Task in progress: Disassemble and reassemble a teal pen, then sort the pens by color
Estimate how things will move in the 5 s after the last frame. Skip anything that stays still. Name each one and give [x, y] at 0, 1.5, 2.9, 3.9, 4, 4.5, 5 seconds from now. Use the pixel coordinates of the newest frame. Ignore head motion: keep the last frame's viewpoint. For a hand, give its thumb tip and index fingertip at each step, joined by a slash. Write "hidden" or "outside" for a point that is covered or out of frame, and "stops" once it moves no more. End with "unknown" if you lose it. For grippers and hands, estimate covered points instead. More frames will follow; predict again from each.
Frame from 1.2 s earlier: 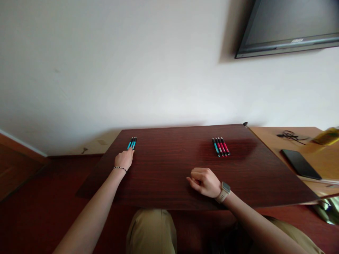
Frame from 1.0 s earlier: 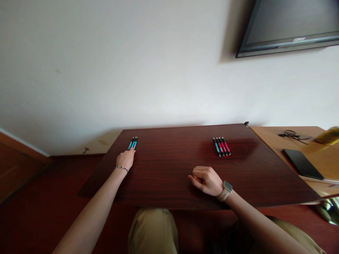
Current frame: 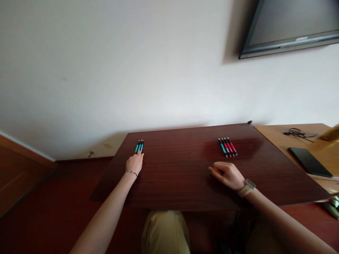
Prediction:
teal pen: [223, 147] [199, 154] hidden [146, 148] stops
right hand: [211, 170]/[222, 177] [204, 160]/[206, 164] [144, 158]/[145, 151] [145, 156]/[144, 150] [145, 156]/[144, 151] [145, 156]/[144, 152] [145, 156]/[146, 154]

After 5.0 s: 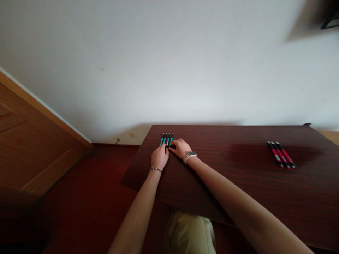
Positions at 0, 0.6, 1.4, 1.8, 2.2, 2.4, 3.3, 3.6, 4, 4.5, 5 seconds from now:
red pen: [275, 155] [275, 155] [279, 152] [266, 154] [230, 156] [216, 154] [183, 142] [176, 143] stops
left hand: [167, 149]/[167, 147] [169, 150]/[172, 145] [170, 149]/[170, 142] [170, 148]/[171, 143] [211, 163]/[211, 165] [215, 160]/[215, 164] [184, 150]/[184, 150] [177, 151]/[176, 151] [174, 151]/[174, 151] stops
right hand: [170, 149]/[171, 146] [200, 155]/[198, 148] [282, 158]/[285, 159] [267, 162]/[271, 166] [241, 169]/[240, 173] [217, 171]/[219, 173] [182, 140]/[183, 138] [176, 140]/[178, 136] [175, 140]/[176, 135] [175, 140]/[176, 137] [176, 140]/[176, 138]

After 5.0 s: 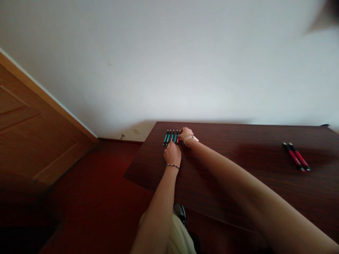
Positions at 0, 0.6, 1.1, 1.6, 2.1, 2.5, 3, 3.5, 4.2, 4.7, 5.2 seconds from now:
red pen: [293, 157] [293, 157] [290, 151] [280, 151] [192, 139] [181, 138] stops
red pen: [299, 157] [299, 157] [299, 157] [299, 157] [299, 157] [299, 157] [299, 157] [299, 157] [294, 155] [203, 142] [183, 138]
right hand: [180, 137]/[180, 134] [192, 135]/[192, 134] [286, 151]/[288, 151] [276, 155]/[281, 160] [192, 140]/[197, 143] [180, 140]/[184, 139] [180, 139]/[183, 139] [206, 138]/[208, 139] [286, 151]/[293, 157] [202, 141]/[203, 141] [182, 136]/[184, 136]

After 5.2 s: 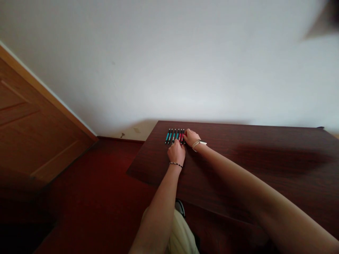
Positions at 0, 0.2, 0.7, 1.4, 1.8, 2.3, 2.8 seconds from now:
right hand: [184, 135]/[185, 135] [183, 135]/[184, 135] [185, 136]/[184, 135] [186, 138]/[184, 133] [185, 138]/[184, 133] [183, 138]/[182, 134] [190, 144]/[189, 138]

